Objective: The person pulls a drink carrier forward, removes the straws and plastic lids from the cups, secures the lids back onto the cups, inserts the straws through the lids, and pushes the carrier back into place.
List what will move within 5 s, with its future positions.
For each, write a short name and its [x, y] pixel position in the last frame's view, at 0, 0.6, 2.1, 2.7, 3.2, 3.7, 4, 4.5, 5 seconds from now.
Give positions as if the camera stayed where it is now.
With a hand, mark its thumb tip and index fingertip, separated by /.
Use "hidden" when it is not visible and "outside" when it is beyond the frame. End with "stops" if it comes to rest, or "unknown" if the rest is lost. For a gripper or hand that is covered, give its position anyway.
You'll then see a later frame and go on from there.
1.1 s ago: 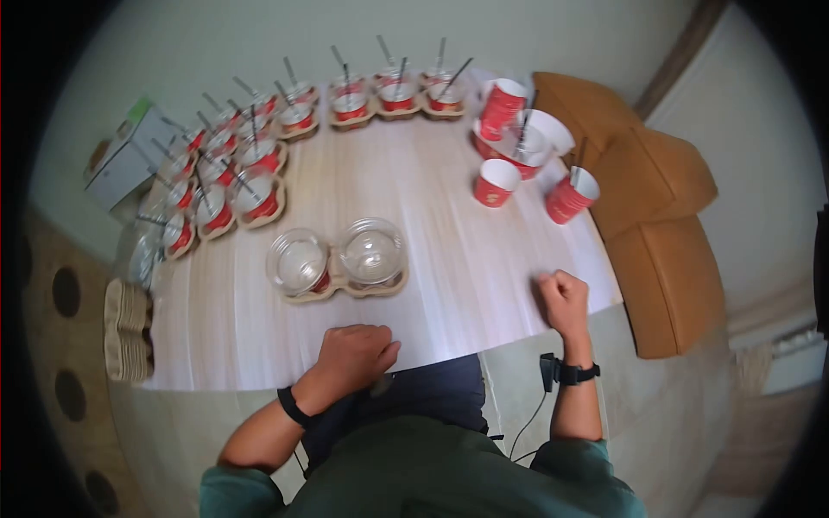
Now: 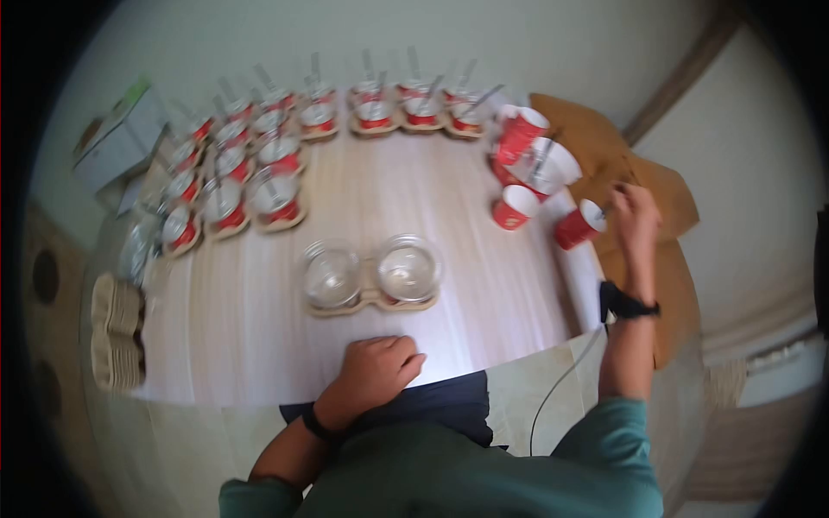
cardboard carrier with two lidded red cups: [370, 287] [370, 287] [370, 287] [373, 284] [396, 285] [404, 271] stops
black straw: hidden [405, 332] [302, 270] [324, 272] [343, 275] [354, 254] [352, 248] [352, 253] [354, 255]
black straw: hidden [419, 335] [416, 254] [436, 258] [455, 259] [461, 246] stops
left hand: [416, 354]/[404, 356] [409, 366]/[411, 351] [318, 280]/[308, 243] [333, 301]/[305, 247] [349, 320]/[330, 247] [364, 295]/[347, 228] [358, 287]/[344, 225] [337, 270]/[338, 238] [338, 270]/[343, 250]
right hand: [615, 191]/[617, 188] [402, 362]/[403, 349] [399, 271]/[407, 243] [427, 290]/[433, 248] [453, 300]/[463, 261] [457, 285]/[469, 246] [451, 292]/[468, 247] [450, 295]/[478, 246] [451, 295]/[480, 249]

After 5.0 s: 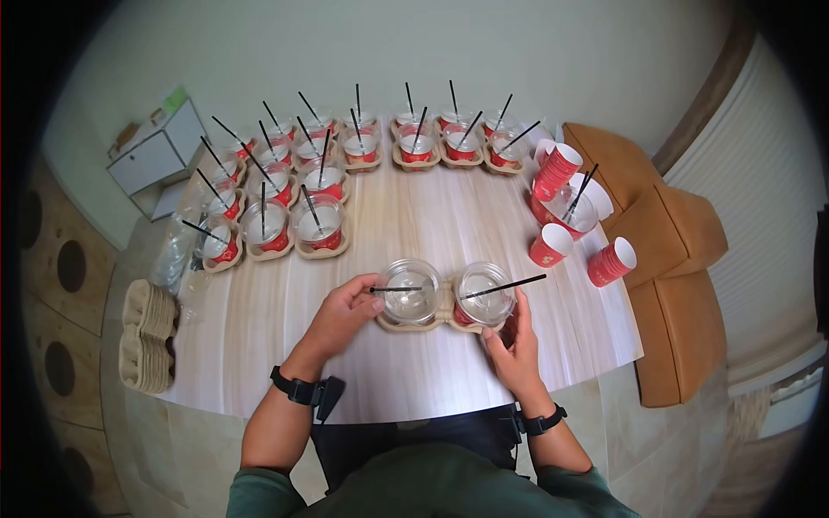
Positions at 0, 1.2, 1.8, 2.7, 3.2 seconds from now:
cardboard carrier with two lidded red cups: [446, 302] [444, 303] [433, 294] [430, 255] [400, 226]
black straw: [396, 289] [397, 286] [387, 269] [401, 246] [412, 227]
black straw: [505, 286] [501, 285] [493, 277] [471, 209] [414, 152]
left hand: [381, 302]/[385, 283] [380, 298]/[384, 281] [368, 282]/[374, 275] [373, 285]/[382, 277] [386, 297]/[390, 271]
right hand: [488, 331]/[517, 287] [486, 335]/[512, 288] [472, 324]/[499, 275] [482, 250]/[501, 223] [428, 221]/[425, 214]

